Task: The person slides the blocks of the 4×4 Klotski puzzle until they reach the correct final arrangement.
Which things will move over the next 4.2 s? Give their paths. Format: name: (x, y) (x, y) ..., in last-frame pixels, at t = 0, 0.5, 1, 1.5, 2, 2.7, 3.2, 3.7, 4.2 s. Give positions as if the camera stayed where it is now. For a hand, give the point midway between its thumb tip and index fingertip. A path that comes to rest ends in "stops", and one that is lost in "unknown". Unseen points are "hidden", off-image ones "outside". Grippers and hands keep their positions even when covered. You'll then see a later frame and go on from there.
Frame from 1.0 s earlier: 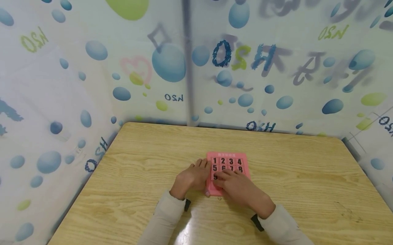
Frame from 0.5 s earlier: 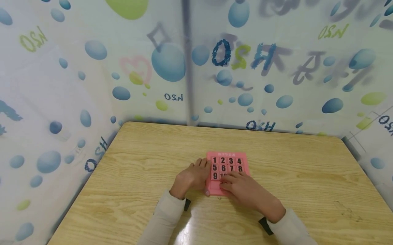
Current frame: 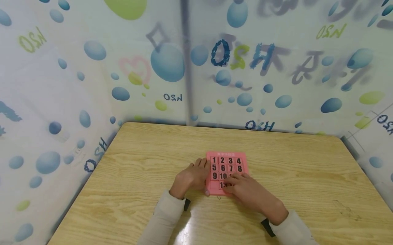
pink number 13 tile: (223, 185) (221, 185) (218, 185) (215, 185) stops
right hand: (221, 193) (221, 192) (218, 192) (213, 193) (219, 190) (229, 190) (231, 192) (228, 194) (225, 193)

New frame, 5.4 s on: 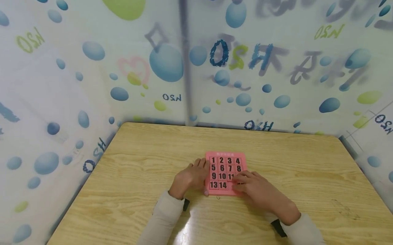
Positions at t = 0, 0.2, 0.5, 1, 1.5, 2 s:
pink number 15 tile: (241, 186) (241, 186) (241, 186) (238, 186) (232, 186) (232, 185)
right hand: (231, 191) (238, 193) (241, 193) (237, 193) (233, 194) (231, 193)

